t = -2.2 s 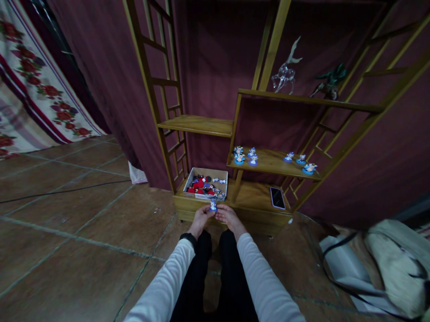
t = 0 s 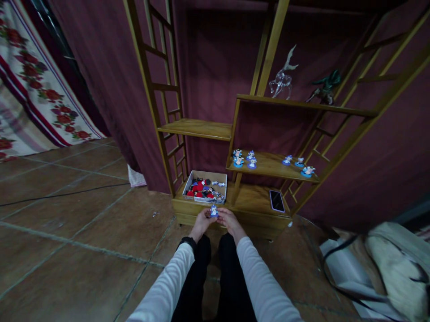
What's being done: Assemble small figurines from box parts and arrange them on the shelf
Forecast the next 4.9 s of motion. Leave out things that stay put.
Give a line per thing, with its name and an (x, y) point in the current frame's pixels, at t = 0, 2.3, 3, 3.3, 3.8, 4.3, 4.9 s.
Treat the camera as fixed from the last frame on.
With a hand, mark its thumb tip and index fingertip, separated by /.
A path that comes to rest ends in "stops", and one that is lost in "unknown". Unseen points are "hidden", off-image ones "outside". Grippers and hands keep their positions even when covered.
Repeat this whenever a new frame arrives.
white and purple figurine on round base: (214, 212) (293, 167) stops
left hand: (218, 219)/(214, 213) (222, 215)/(219, 209) (222, 214)/(220, 210) (222, 215)/(220, 212) (221, 215)/(220, 212) (220, 215)/(219, 213) (205, 196)/(205, 195)
right hand: (218, 212)/(217, 210) (292, 169)/(298, 163) stops

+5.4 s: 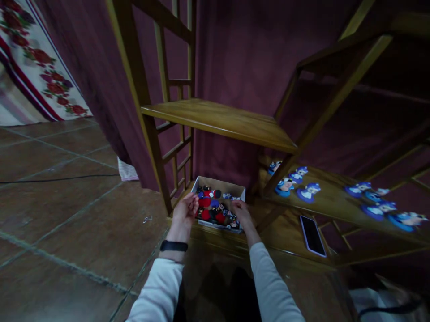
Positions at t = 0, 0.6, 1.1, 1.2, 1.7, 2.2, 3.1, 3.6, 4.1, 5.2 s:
round purple base: (215, 203) (214, 201) (221, 199) (225, 197) (211, 207) (199, 198) (202, 198) hidden hidden (220, 211)
small white and purple figure: (227, 196) (227, 196) (227, 196) (227, 196) (227, 196) (227, 196) (227, 196) (232, 207) (234, 212) (228, 209)
left hand: (194, 198)/(192, 194) (188, 193)/(187, 190) (194, 196)/(193, 191) (195, 197)/(195, 192) (213, 207)/(212, 205) (199, 199)/(199, 196) (200, 202)/(201, 197) (216, 212)/(221, 208) (221, 215)/(226, 209) (224, 208)/(219, 210)
right hand: (234, 205)/(232, 203) (215, 204)/(217, 201) (224, 199)/(224, 197) (229, 197)/(229, 195) (216, 204)/(215, 203) (236, 196)/(233, 194) (227, 198)/(228, 195) (232, 210)/(234, 206) (235, 215)/(236, 209) (228, 212)/(228, 205)

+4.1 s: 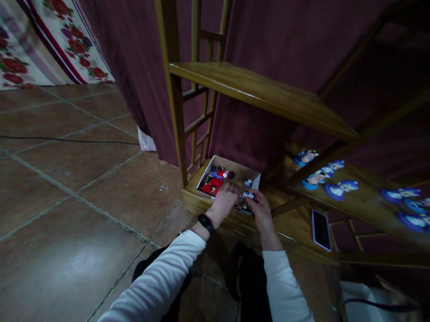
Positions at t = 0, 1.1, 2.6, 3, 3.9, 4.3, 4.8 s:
round purple base: hidden (235, 193) (234, 193) (234, 198) (237, 194) (238, 203) (237, 251)
small white and purple figure: (247, 195) (241, 192) (241, 193) (238, 195) (237, 189) (239, 195) (237, 238)
left hand: (234, 196)/(239, 191) (238, 190)/(232, 191) (238, 191)/(235, 193) (236, 192)/(231, 194) (235, 194)/(233, 190) (235, 202)/(233, 198) (237, 248)/(235, 241)
right hand: (248, 199)/(249, 193) (241, 194)/(241, 188) (240, 196)/(240, 189) (239, 198)/(236, 191) (242, 194)/(240, 190) (241, 204)/(240, 200) (247, 256)/(241, 244)

